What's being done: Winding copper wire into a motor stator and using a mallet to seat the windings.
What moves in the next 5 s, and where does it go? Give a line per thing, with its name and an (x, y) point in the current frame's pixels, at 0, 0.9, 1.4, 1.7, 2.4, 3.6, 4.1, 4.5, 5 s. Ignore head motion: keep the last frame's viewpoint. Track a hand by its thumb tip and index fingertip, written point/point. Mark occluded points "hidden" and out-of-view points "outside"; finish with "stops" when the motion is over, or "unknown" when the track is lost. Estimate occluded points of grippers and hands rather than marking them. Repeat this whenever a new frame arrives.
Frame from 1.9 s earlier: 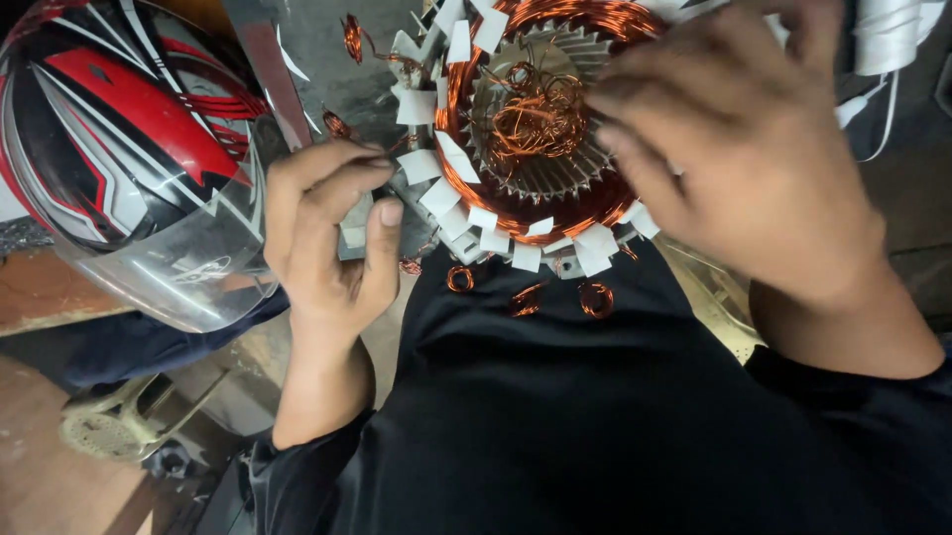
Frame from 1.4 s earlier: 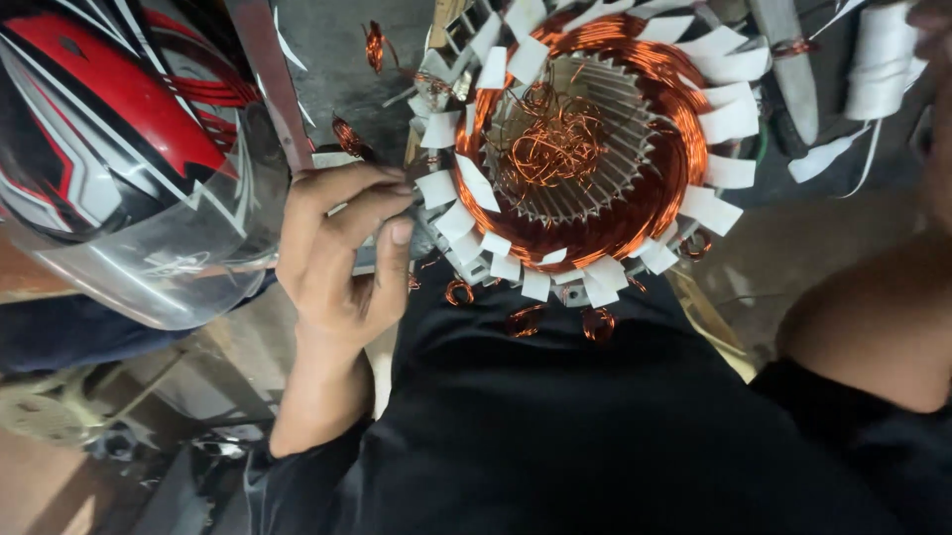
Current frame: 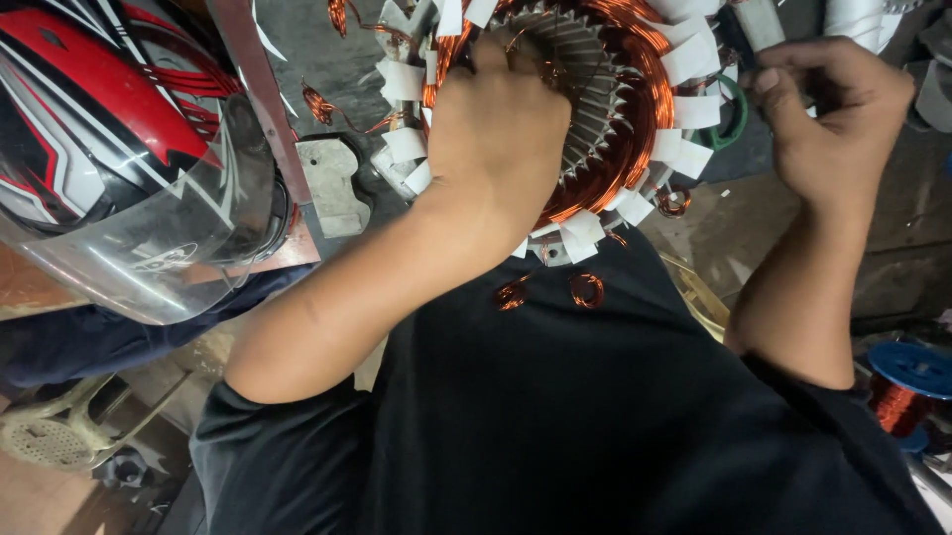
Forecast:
left hand: (522, 120)/(519, 114) (471, 137)/(520, 84) (357, 158)/(296, 25) (318, 84)/(346, 67) (481, 302)/(357, 75) (494, 272)/(375, 84) (490, 273)/(368, 90) (481, 285)/(358, 96) (399, 236)/(297, 76)
right hand: (765, 64)/(763, 62) (778, 29)/(771, 23) (781, 11)/outside outside (787, 44)/(792, 23) (649, 198)/(716, 94) (803, 57)/outside (734, 6)/outside outside

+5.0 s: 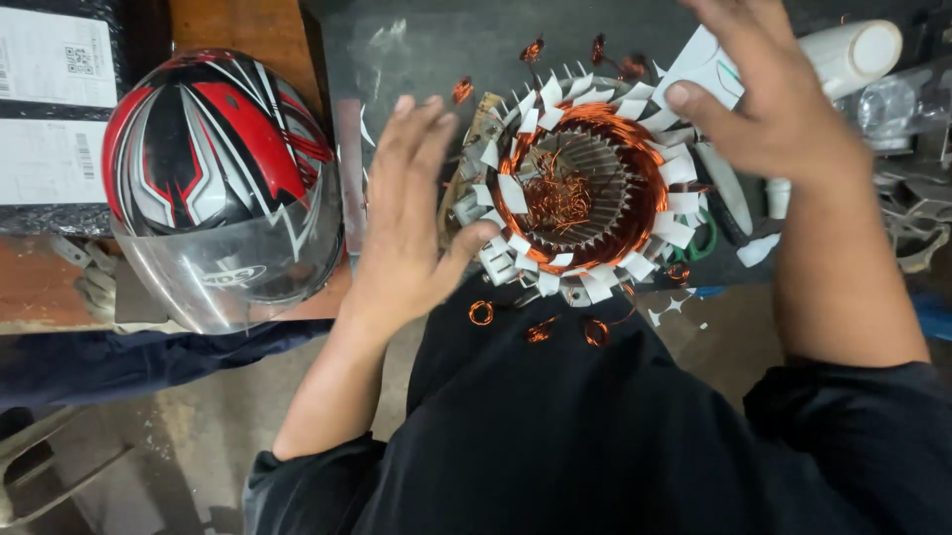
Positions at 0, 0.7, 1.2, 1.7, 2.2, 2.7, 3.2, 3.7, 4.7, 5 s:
mallet with pale head and dark handle: (711, 201) (711, 201) (711, 201) (711, 201) (711, 201) (711, 201) (711, 201) (711, 201) (725, 173) (776, 179)
left hand: (493, 229)/(453, 121) (481, 196)/(485, 168) (503, 209)/(506, 187) (548, 189)/(584, 176) (560, 206)/(549, 174) (603, 279)/(609, 259) (532, 251)/(522, 245) (596, 297)/(573, 260) (406, 234)/(406, 233) (428, 237)/(422, 232)
right hand: (683, 86)/outside (574, 195)/(542, 152) (619, 251)/(588, 222) (733, 233)/(722, 234) (701, 227)/(693, 225) (654, 268)/(643, 241) (742, 214)/(736, 214) (699, 220)/(706, 206) (702, 184)/(712, 160) (779, 198)/(808, 153)

